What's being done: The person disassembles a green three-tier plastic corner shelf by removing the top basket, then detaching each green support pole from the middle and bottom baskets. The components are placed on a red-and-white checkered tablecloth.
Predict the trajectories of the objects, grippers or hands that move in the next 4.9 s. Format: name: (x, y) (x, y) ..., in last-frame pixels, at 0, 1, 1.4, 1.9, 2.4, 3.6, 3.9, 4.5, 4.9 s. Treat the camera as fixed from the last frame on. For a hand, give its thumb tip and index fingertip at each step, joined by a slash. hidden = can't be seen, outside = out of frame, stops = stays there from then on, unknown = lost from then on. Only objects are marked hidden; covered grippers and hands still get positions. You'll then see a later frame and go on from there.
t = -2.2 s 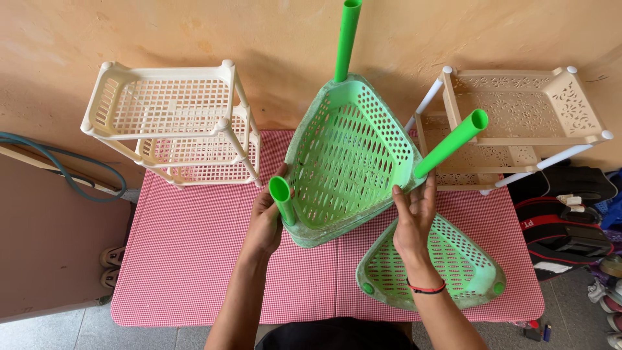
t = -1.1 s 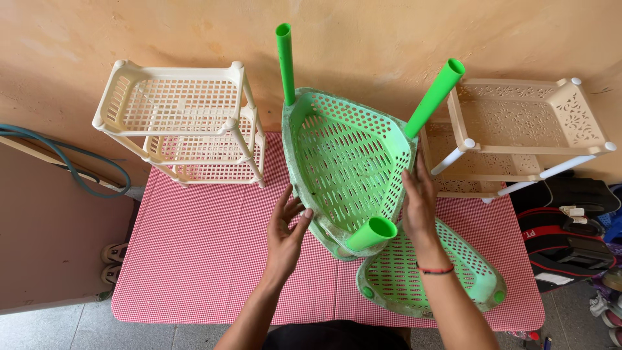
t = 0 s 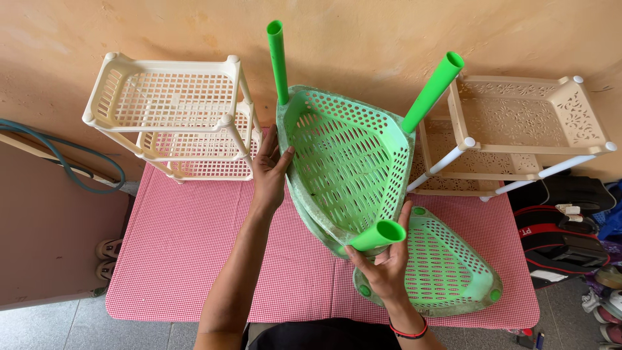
green two-tier corner basket shelf: (345, 167) (347, 158) (354, 156) (350, 154) stops
green plastic support pole: (279, 63) (247, 123) (257, 146) (252, 144) (258, 136) (251, 136) (252, 137) (253, 127) (269, 126)
green plastic support pole: (375, 236) (466, 175) (480, 149) (472, 154) (478, 146) (473, 151) stops
green plastic support pole: (431, 93) (375, 51) (362, 47) (359, 46) (363, 41) (360, 45) stops
left hand: (292, 150)/(274, 125) (300, 190)/(250, 155) (310, 202)/(254, 172) (307, 199)/(252, 164) (309, 193)/(254, 161) (262, 172)/(250, 151) (260, 172)/(249, 151) (264, 170)/(249, 145) (263, 176)/(257, 150)
right hand: (351, 250)/(407, 205) (425, 204)/(446, 183) (442, 182)/(452, 167) (431, 182)/(440, 167) (436, 177)/(444, 163) (248, 167)/(259, 157) (249, 165)/(258, 157) (249, 160)/(258, 147) (256, 165)/(262, 155)

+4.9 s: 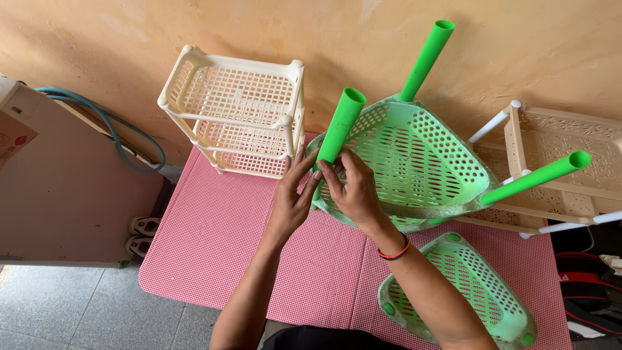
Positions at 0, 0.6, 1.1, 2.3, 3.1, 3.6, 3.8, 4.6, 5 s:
green plastic support pole: (340, 127) (347, 216) (324, 255) (273, 237) (278, 233) stops
green plastic support pole: (535, 178) (535, 178) (535, 178) (535, 178) (535, 178) (535, 178) (535, 178) (519, 191) (488, 202)
green plastic support pole: (426, 61) (426, 61) (426, 61) (426, 61) (426, 61) (426, 61) (426, 61) (450, 62) (468, 68)
left hand: (322, 174)/(319, 149) (337, 254)/(338, 225) (320, 276)/(320, 253) (267, 252)/(266, 237) (316, 236)/(310, 214) (397, 229)/(400, 203) (395, 230)/(396, 207) (375, 197)/(333, 163) (367, 177)/(327, 143)
right hand: (320, 162)/(326, 154) (344, 241)/(356, 203) (325, 274)/(335, 239) (273, 261)/(277, 236) (342, 240)/(341, 222) (433, 218)/(439, 202) (457, 218)/(465, 205) (477, 214)/(490, 198) (456, 227)/(469, 213)

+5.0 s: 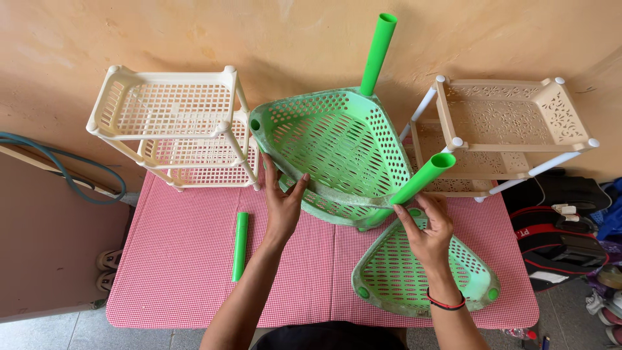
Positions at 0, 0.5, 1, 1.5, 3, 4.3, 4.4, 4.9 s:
green plastic support pole: (423, 179) (422, 178) (403, 194) (372, 196) (376, 193) (286, 245) (279, 250) (255, 257)
green plastic support pole: (378, 55) (376, 56) (394, 64) (404, 70) (407, 79) stops
left hand: (306, 176)/(262, 150) (349, 213)/(298, 181) (338, 205)/(289, 173) (317, 195)/(275, 155) (361, 221)/(363, 203) (291, 270)/(285, 247) (284, 272)/(277, 252) (253, 277)/(251, 266)
right hand: (397, 208)/(406, 192) (426, 194)/(415, 172) (397, 215)/(403, 194) (370, 226)/(382, 199) (358, 219)/(363, 209) (293, 276)/(296, 237) (286, 279)/(289, 239) (263, 279)/(268, 248)

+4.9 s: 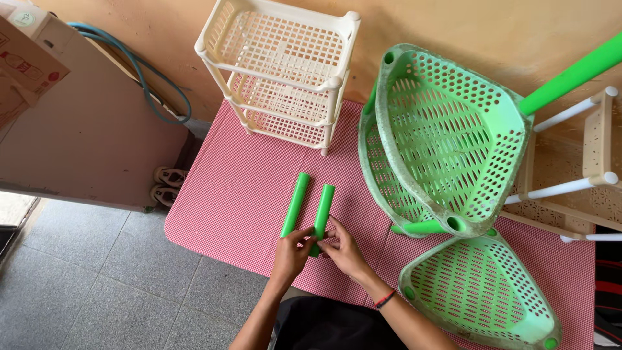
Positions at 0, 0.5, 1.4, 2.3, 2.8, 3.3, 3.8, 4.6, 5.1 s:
green plastic support pole: (294, 205) (294, 201) (287, 195) (323, 203) stops
green plastic support pole: (322, 220) (310, 208) (299, 201) (336, 207) stops
green plastic support pole: (578, 74) (578, 74) (578, 74) (578, 74) (575, 61) (575, 70) (594, 102) (586, 126) (565, 163)
left hand: (313, 238)/(312, 226) (291, 222)/(283, 209) (283, 216)/(276, 203) (433, 222)/(405, 174) (479, 239)/(463, 187) (447, 232)/(463, 214) (424, 221)/(430, 204) (413, 217)/(406, 168) (375, 168)/(375, 140)
right hand: (321, 243)/(330, 214) (309, 230)/(321, 203) (296, 221)/(308, 196) (514, 219)/(532, 204) (521, 117)/(538, 93) (525, 118)/(532, 102) (536, 145)/(555, 126) (529, 159)/(536, 141) (514, 187)/(526, 171)

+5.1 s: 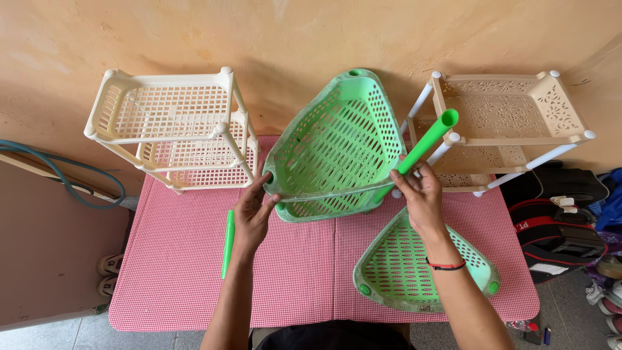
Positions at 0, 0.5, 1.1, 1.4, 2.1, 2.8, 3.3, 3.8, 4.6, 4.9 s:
green plastic support pole: (427, 143) (418, 157) (392, 169) (371, 175) (360, 163) (358, 170) (358, 180) (334, 214) (317, 264) (307, 261)
left hand: (276, 195)/(269, 171) (316, 204)/(268, 177) (311, 186)/(257, 162) (297, 174)/(252, 146) (348, 200)/(344, 177) (348, 196)/(345, 179) (349, 201)/(348, 184) (329, 242)/(331, 223) (309, 282)/(311, 269) (299, 279)/(300, 267)
right hand: (394, 174)/(399, 159) (390, 196)/(400, 158) (368, 206)/(375, 181) (359, 208)/(361, 190) (354, 194)/(359, 178) (348, 197)/(353, 185) (349, 202)/(351, 188) (336, 261)/(333, 246) (316, 269)/(312, 261) (303, 266)/(301, 255)

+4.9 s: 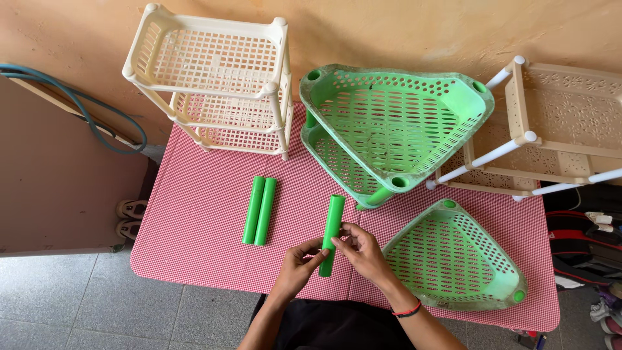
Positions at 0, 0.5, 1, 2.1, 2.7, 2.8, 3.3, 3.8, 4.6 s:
green plastic support pole: (331, 235) (299, 220) (289, 214) (308, 235) (317, 225) (321, 225) (356, 234) (364, 233) (375, 232)
left hand: (327, 253)/(328, 241) (301, 247)/(289, 225) (290, 246)/(283, 230) (302, 231)/(306, 214) (284, 229)/(269, 208) (294, 233)/(279, 209) (355, 247)/(358, 226) (364, 245)/(370, 227) (343, 238)/(342, 221)
right hand: (334, 241)/(331, 230) (302, 224)/(302, 214) (291, 204)/(300, 180) (303, 246)/(309, 220) (338, 234)/(343, 222) (340, 234)/(343, 221) (354, 239)/(354, 218) (378, 251)/(382, 225) (412, 244)/(414, 230)

